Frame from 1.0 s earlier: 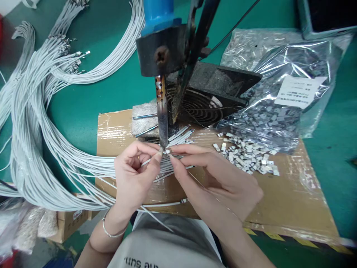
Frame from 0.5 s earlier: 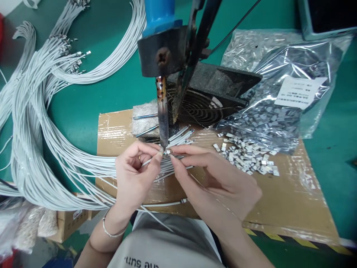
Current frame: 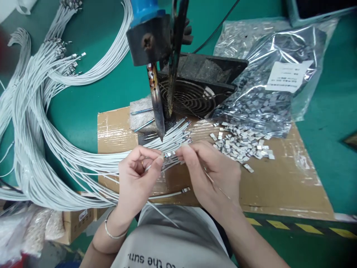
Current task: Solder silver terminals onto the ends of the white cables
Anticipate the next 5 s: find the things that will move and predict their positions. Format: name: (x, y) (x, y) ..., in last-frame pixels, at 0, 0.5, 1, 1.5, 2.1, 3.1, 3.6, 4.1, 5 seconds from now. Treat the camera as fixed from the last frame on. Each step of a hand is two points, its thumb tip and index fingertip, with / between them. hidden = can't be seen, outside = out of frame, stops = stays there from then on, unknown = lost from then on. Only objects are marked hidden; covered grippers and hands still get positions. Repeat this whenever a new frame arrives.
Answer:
thin solder wire: (215, 184) (217, 205) (221, 224) (223, 227) (345, 203) (288, 227) (287, 225) (238, 196) (235, 215)
white cable: (149, 167) (150, 200) (150, 213) (150, 213) (166, 203) hidden hidden hidden hidden
white cable: hidden hidden hidden hidden hidden (175, 199) (157, 189) (161, 190) (161, 195)
white cable: hidden hidden hidden hidden hidden (173, 201) (164, 181) (162, 184) (160, 189)
small silver terminal: (172, 154) (170, 178) (171, 190) (172, 191) (201, 199) hidden hidden hidden hidden
small silver terminal: hidden hidden hidden (218, 183) (218, 183) (217, 182) (216, 183) (202, 183) (182, 194)
left hand: (162, 157)/(161, 162) (163, 189)/(164, 191) (164, 203)/(165, 206) (164, 203)/(165, 207) (156, 196)/(158, 199) (179, 202)/(177, 204) (175, 183)/(167, 181) (176, 184)/(170, 187) (173, 186)/(169, 192)
right hand: (181, 148)/(177, 159) (171, 171)/(182, 193) (173, 187)/(184, 210) (173, 190)/(185, 212) outside/(286, 168) (217, 179)/(215, 175) (215, 174)/(216, 176) (202, 177)/(197, 182) (180, 187)/(175, 190)

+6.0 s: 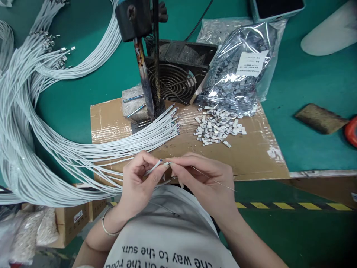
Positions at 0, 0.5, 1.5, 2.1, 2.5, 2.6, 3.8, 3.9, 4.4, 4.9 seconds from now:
thin solder wire: (212, 179) (209, 172) (211, 174) (202, 170) (204, 182) (205, 180) (210, 164) (210, 164) (210, 160) (205, 162)
white cable: (152, 170) (153, 172) (152, 167) (146, 164) (147, 168) (145, 166) (147, 162) (148, 161) (147, 159) (149, 157)
white cable: (153, 167) (153, 170) (154, 165) (142, 157) (144, 161) (141, 160) (143, 156) (143, 155) (143, 153) (144, 156)
small silver terminal: (170, 163) (171, 168) (168, 159) (163, 156) hidden hidden (171, 153) (171, 152) (169, 152) (166, 155)
left hand: (169, 162)/(160, 171) (167, 168)/(161, 175) (163, 160)/(159, 167) (160, 154)/(158, 160) (164, 162)/(161, 165) (160, 160)/(157, 164) (161, 155)/(160, 161) (160, 153)/(159, 160) (160, 152)/(158, 159) (158, 150)/(156, 157)
right hand: (171, 164)/(165, 163) (170, 168)/(170, 173) (167, 160)/(167, 168) (168, 156)/(162, 162) (162, 156)/(167, 170) (173, 149)/(173, 165) (172, 149)/(172, 150) (171, 148)/(170, 151) (170, 147)/(168, 150) (164, 152)/(163, 152)

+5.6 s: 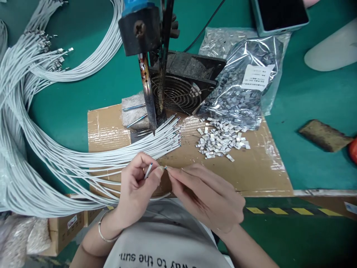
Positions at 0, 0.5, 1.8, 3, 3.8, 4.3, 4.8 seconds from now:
thin solder wire: hidden hidden (225, 187) (207, 170) (202, 164) (199, 160) (200, 160)
white cable: (152, 174) (150, 173) (152, 174) (142, 153) (140, 148) (138, 147) (137, 146)
white cable: (148, 171) (147, 169) (147, 167) (136, 148) (134, 143) (133, 142) (131, 141)
small silver terminal: (167, 168) hidden (172, 169) (163, 143) (159, 135) stops
left hand: (160, 164)/(157, 172) (162, 165)/(157, 175) (164, 167)/(163, 174) (153, 146)/(153, 152) (152, 141)/(153, 146) (151, 138)/(152, 144) (149, 137)/(151, 143)
right hand: (175, 174)/(162, 173) (189, 168)/(178, 167) (174, 165)/(172, 166) (177, 150)/(179, 158) (170, 144)/(176, 151) (169, 143)/(175, 149) (168, 142)/(173, 148)

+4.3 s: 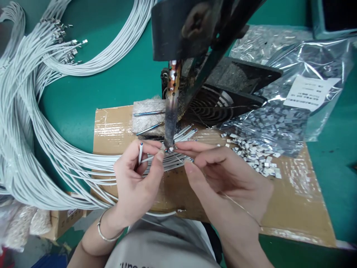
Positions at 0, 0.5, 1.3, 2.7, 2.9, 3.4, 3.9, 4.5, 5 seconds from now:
right hand: (183, 161)/(191, 173) (183, 160)/(189, 171) (182, 159)/(188, 170) (182, 161)/(187, 170) (181, 162)/(187, 170) (181, 161)/(187, 171) (180, 161)/(187, 171) (181, 161)/(187, 169) (179, 160)/(185, 169)

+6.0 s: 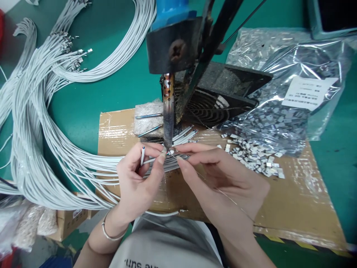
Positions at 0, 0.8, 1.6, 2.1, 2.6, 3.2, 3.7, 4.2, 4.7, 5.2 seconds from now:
thin solder wire: (219, 191) (216, 191) (216, 191) (280, 229) outside (236, 235) (222, 232) (236, 238) (221, 235) (227, 235)
white cable: (149, 161) (148, 161) (150, 161) (160, 183) (173, 210) stops
white cable: (142, 156) (142, 156) (144, 156) (158, 181) (158, 206) (153, 203) (153, 206) (154, 203) (157, 206) (154, 199)
small silver terminal: (171, 151) (171, 152) (171, 153) (185, 183) (192, 181) stops
small silver terminal: hidden hidden hidden hidden (262, 186) (185, 202) (173, 202) (178, 210) (175, 207) (173, 196)
left hand: (164, 153)/(164, 161) (164, 153)/(163, 161) (163, 155)/(164, 163) (171, 180)/(171, 188) (171, 207)/(174, 208) (165, 195)/(163, 197) (173, 201)/(163, 206) (170, 198)/(166, 206) (169, 195)/(167, 208) (171, 188)/(169, 193)
right hand: (180, 160)/(183, 168) (179, 160)/(181, 167) (179, 160)/(182, 170) outside/(272, 171) (262, 186)/(259, 186) (184, 198)/(185, 201) (175, 200)/(166, 202) (178, 204)/(174, 209) (177, 199)/(175, 211) (179, 199)/(168, 199)

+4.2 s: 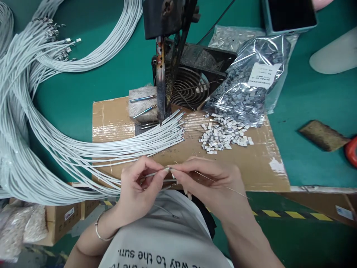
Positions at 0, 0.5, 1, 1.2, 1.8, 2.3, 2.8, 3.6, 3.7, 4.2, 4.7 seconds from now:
thin solder wire: (218, 183) (207, 184) (211, 182) (213, 180) (234, 179) (222, 172) (215, 171) (226, 176) (221, 170) (214, 167) (214, 166)
white cable: (151, 175) (154, 176) (151, 170) (151, 168) (153, 169) (149, 166) (150, 164) stops
small silver terminal: (172, 174) (169, 172) (168, 162) (178, 163) (190, 158) (177, 157) (173, 158) (179, 154) (178, 154) (172, 156) (171, 156)
left hand: (165, 168)/(162, 176) (164, 165)/(162, 178) (165, 158)/(163, 164) (167, 164)/(165, 166) (167, 165)/(166, 167) (163, 159)/(162, 163) (163, 157)/(162, 160) (164, 157)/(163, 159) (164, 158)/(163, 160) (167, 160)/(165, 163) (165, 158)/(165, 162)
right hand: (172, 170)/(169, 174) (170, 167)/(169, 175) (173, 167)/(164, 162) (181, 162)/(168, 155) (193, 157)/(182, 156) (179, 154)/(175, 156) (176, 156)/(171, 159) (183, 153)/(178, 154) (181, 151)/(178, 154) (174, 152)/(173, 156) (174, 153)/(173, 155)

